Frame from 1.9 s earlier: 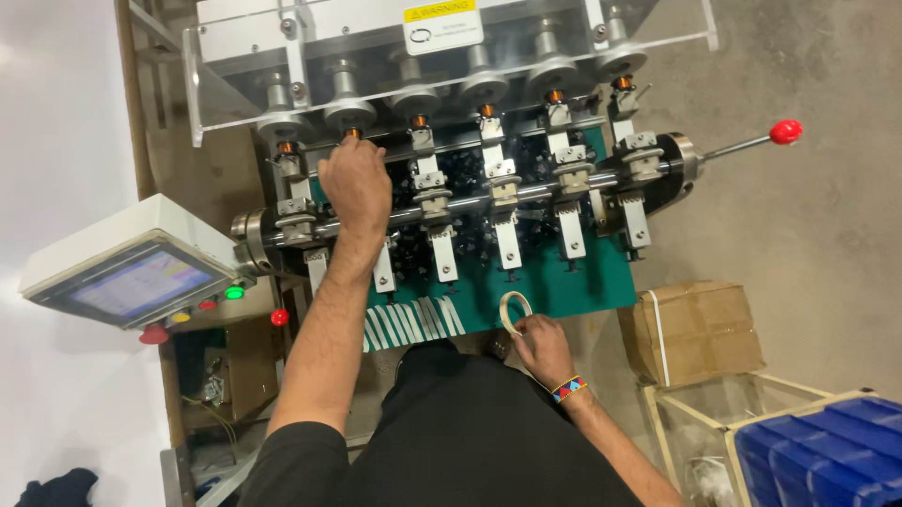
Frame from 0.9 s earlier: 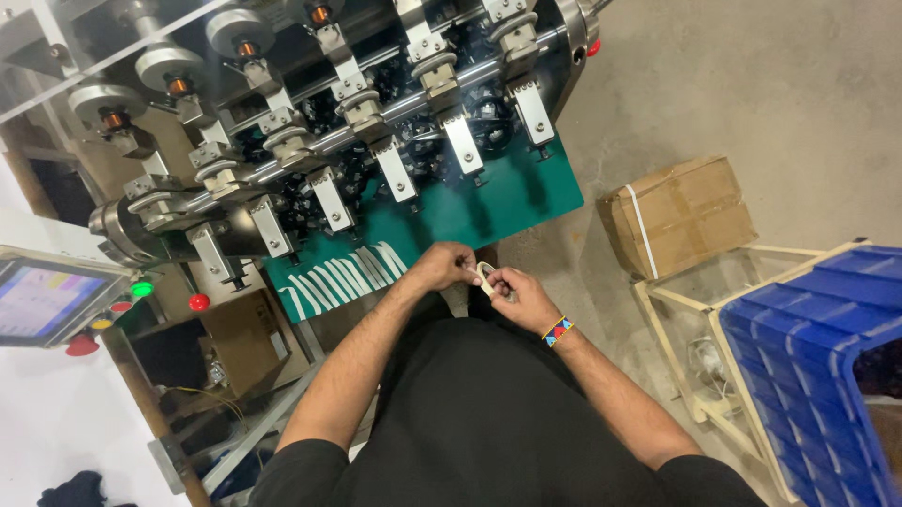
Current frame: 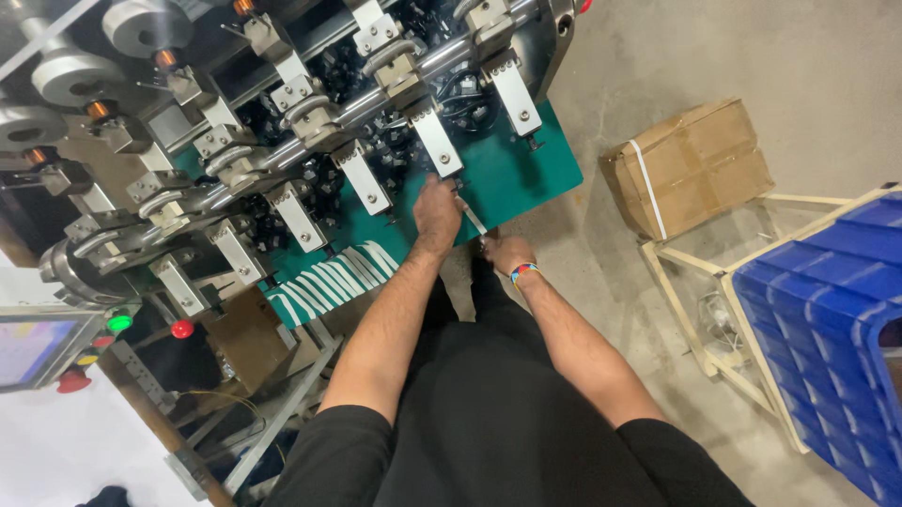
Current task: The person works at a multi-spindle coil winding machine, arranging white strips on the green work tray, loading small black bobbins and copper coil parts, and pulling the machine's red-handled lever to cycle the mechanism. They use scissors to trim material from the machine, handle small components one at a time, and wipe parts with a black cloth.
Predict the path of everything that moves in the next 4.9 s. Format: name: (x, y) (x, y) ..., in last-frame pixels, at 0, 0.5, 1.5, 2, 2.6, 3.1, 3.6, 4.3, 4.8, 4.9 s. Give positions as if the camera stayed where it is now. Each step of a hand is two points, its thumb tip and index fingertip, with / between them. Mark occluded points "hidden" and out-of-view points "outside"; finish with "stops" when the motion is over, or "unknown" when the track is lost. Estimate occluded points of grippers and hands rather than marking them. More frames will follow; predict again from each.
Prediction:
masking tape roll: (488, 242) (482, 268) (470, 261) (477, 266) (469, 261) (458, 270) (457, 261) (443, 268) (443, 264) (444, 273)
white tape strip: hidden hidden hidden hidden hidden hidden hidden (429, 254) (427, 234) (427, 232)
left hand: (465, 198)/(457, 184) (471, 254)/(458, 245) (458, 239)/(442, 235) (450, 215)/(430, 192) (443, 213)/(432, 208) (451, 255)/(434, 239) (434, 209)/(423, 208) (435, 252)/(420, 246) (422, 236)/(400, 218) (430, 262)/(410, 249)
right hand: (477, 234)/(487, 257) (465, 268)/(468, 267) (460, 263)/(460, 273) (460, 260)/(471, 280) (461, 249)/(457, 269) (437, 267)/(450, 270) (451, 243)/(447, 263) (440, 272)/(439, 282) (436, 259)/(444, 276) (425, 275)/(435, 274)

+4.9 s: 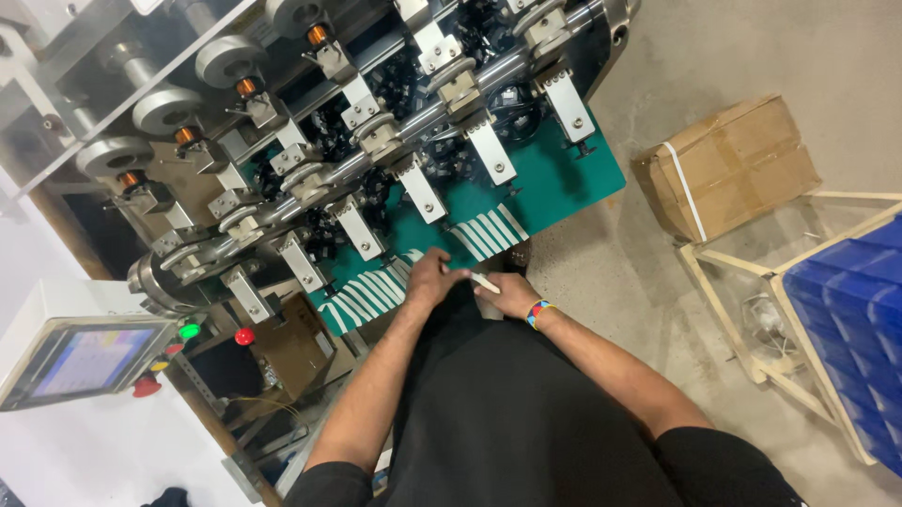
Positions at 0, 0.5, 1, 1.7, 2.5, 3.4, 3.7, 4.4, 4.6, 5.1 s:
masking tape roll: (485, 283) (480, 279) (475, 282) (480, 292) (476, 287) (470, 285) (469, 297) (463, 282) (518, 273) (454, 249)
left hand: (470, 273)/(450, 261) (452, 231)/(442, 225) (453, 267)/(436, 259) (475, 285)/(461, 273) (456, 272)/(435, 251) (440, 261)/(420, 251) (455, 284)/(440, 281) (426, 266)/(412, 256) (421, 324)/(413, 320) (414, 360)/(415, 377)
right hand: (467, 286)/(476, 284) (477, 264)/(471, 284) (466, 276)/(473, 295) (463, 300)/(463, 290) (452, 289)/(463, 290) (446, 285)/(456, 292) (447, 304)/(452, 306) (443, 274)/(456, 297) (500, 275)/(507, 283) (459, 278)/(442, 270)

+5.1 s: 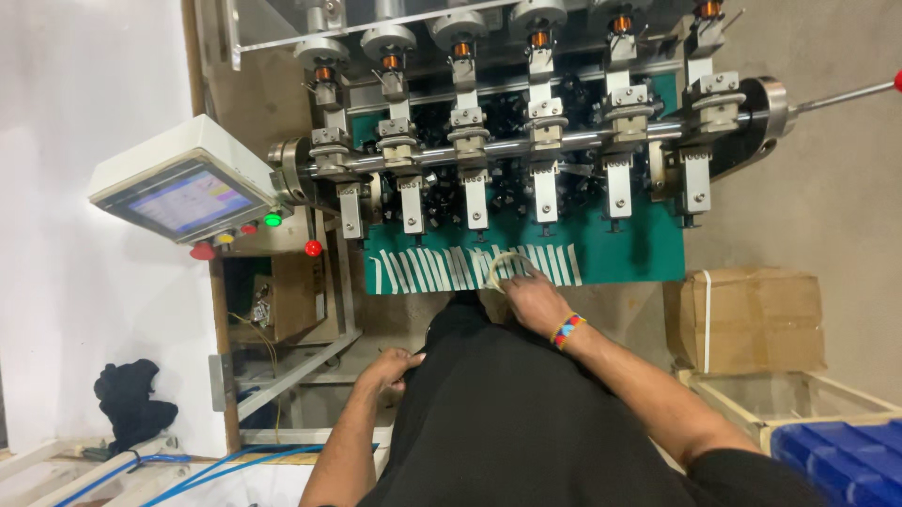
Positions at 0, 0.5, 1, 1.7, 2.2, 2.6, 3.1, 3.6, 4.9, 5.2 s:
masking tape roll: (510, 272) (440, 190) stops
left hand: (430, 351)/(422, 368) (431, 349)/(430, 355) (441, 341)/(448, 355) (433, 319)/(429, 333) unknown
right hand: (513, 295)/(501, 283) (501, 293)/(496, 275) (598, 375)/(593, 368) (584, 334)/(586, 320) (561, 296)/(572, 280) (550, 295)/(566, 277) (535, 303)/(556, 282) (532, 312)/(552, 279) (527, 295)/(535, 283) (528, 297)/(538, 288)

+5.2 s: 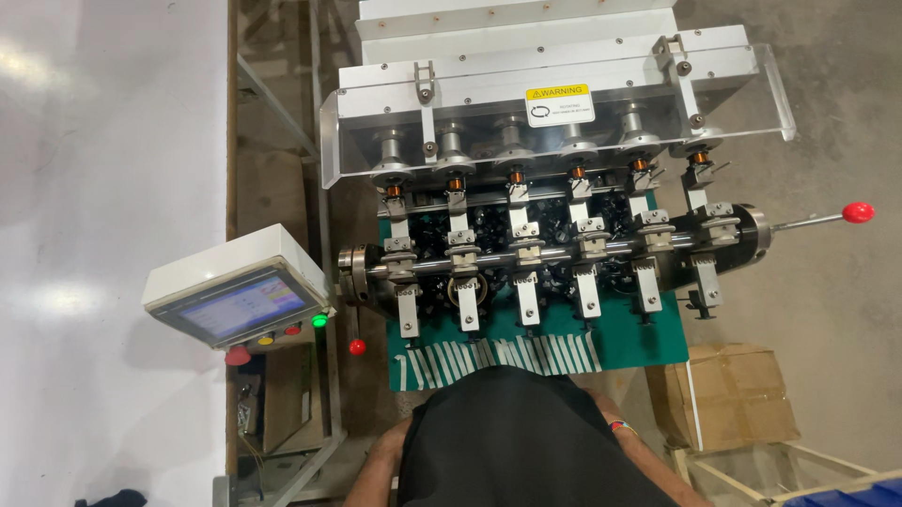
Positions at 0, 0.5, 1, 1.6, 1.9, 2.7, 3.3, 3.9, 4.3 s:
long lever with red knob: (825, 218) (825, 218) (825, 218) (825, 218) (825, 218) (843, 220) (802, 230) (796, 234) (792, 236)
short lever with red knob: (357, 337) (357, 337) (357, 337) (357, 337) (357, 337) (363, 342) (365, 328) (363, 329) (370, 324)
left hand: (434, 443)/(429, 436) (426, 437)/(426, 442) (426, 434)/(420, 436) (427, 444)/(428, 446) (430, 437)/(430, 438) (340, 319)/(359, 325) (356, 312)/(373, 323) (356, 312)/(369, 323) (354, 301)/(369, 308)
right hand: (562, 388)/(565, 379) (560, 388)/(563, 388) (554, 386)/(557, 381) (567, 391)/(570, 380) (577, 392)/(576, 384) (888, 189)/(829, 193) (789, 192)/(803, 211) unknown

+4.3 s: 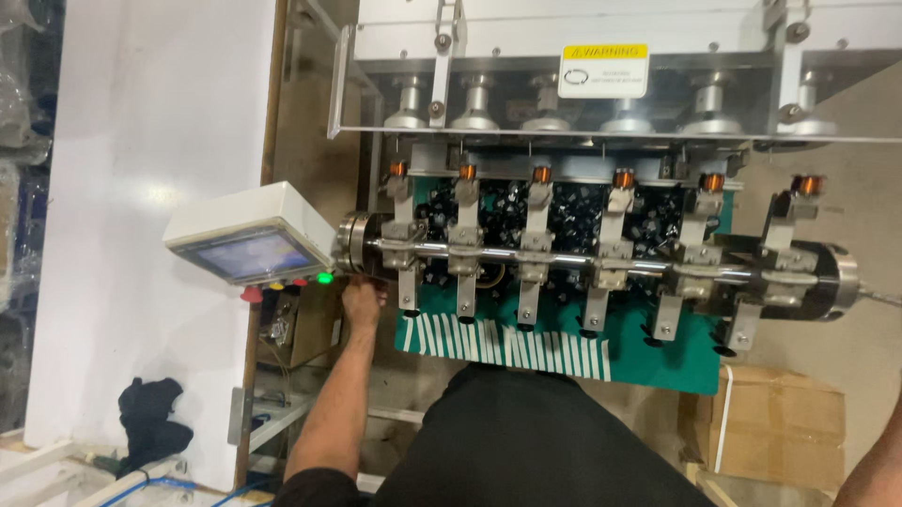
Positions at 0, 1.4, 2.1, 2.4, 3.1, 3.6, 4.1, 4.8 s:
black-handled scissors: hidden hidden hidden (570, 350) (531, 360) (525, 361) (525, 357) (545, 365)
long lever with red knob: (881, 297) outside stops
left hand: (357, 259)/(375, 267) (463, 365)/(452, 394) (459, 384)/(462, 380) (456, 368)/(445, 363) (439, 372)/(446, 368) (437, 379)/(428, 376) (397, 414)/(396, 421) (451, 374)/(443, 390)
right hand: (872, 289)/(886, 299) (647, 301)/(655, 281) (646, 312)/(658, 293) (561, 357)/(575, 331) (528, 372)/(540, 355) (522, 373)/(535, 357) (524, 371)/(537, 351) (548, 382)/(559, 364)

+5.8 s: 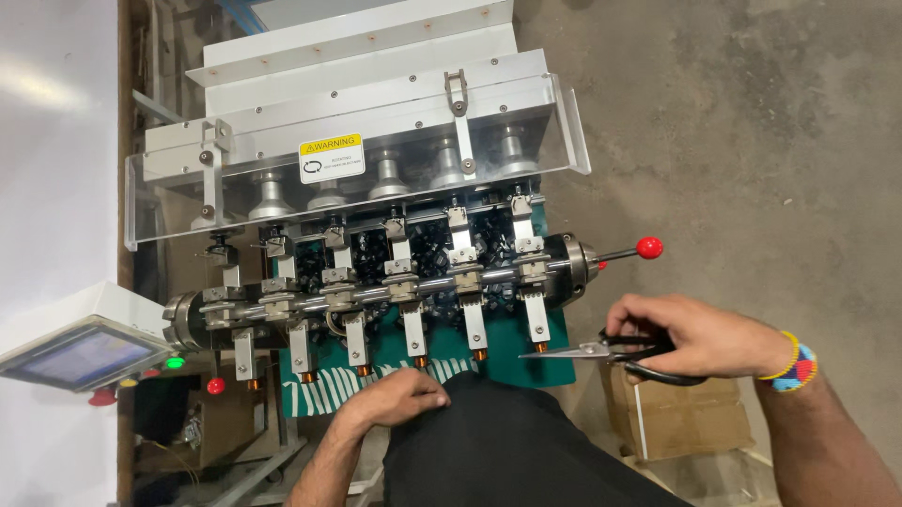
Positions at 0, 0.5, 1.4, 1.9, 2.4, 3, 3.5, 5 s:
black-handled scissors: (620, 353) (601, 227) (632, 250) (647, 291) (519, 262) (560, 294) (559, 307) (554, 325)
left hand: (441, 400)/(442, 402) (506, 218)/(501, 218) (530, 222)/(522, 220) (549, 222)/(537, 225) (459, 235)/(448, 238) (467, 231)/(463, 230) (455, 225)/(436, 243) (486, 225)/(480, 226)
right hand: (629, 375)/(612, 338) (597, 256)/(597, 208) (631, 266)/(633, 228) (652, 305)/(635, 265) (515, 277)/(518, 233) (568, 306)/(557, 272) (573, 323)/(561, 286) (565, 341)/(551, 305)

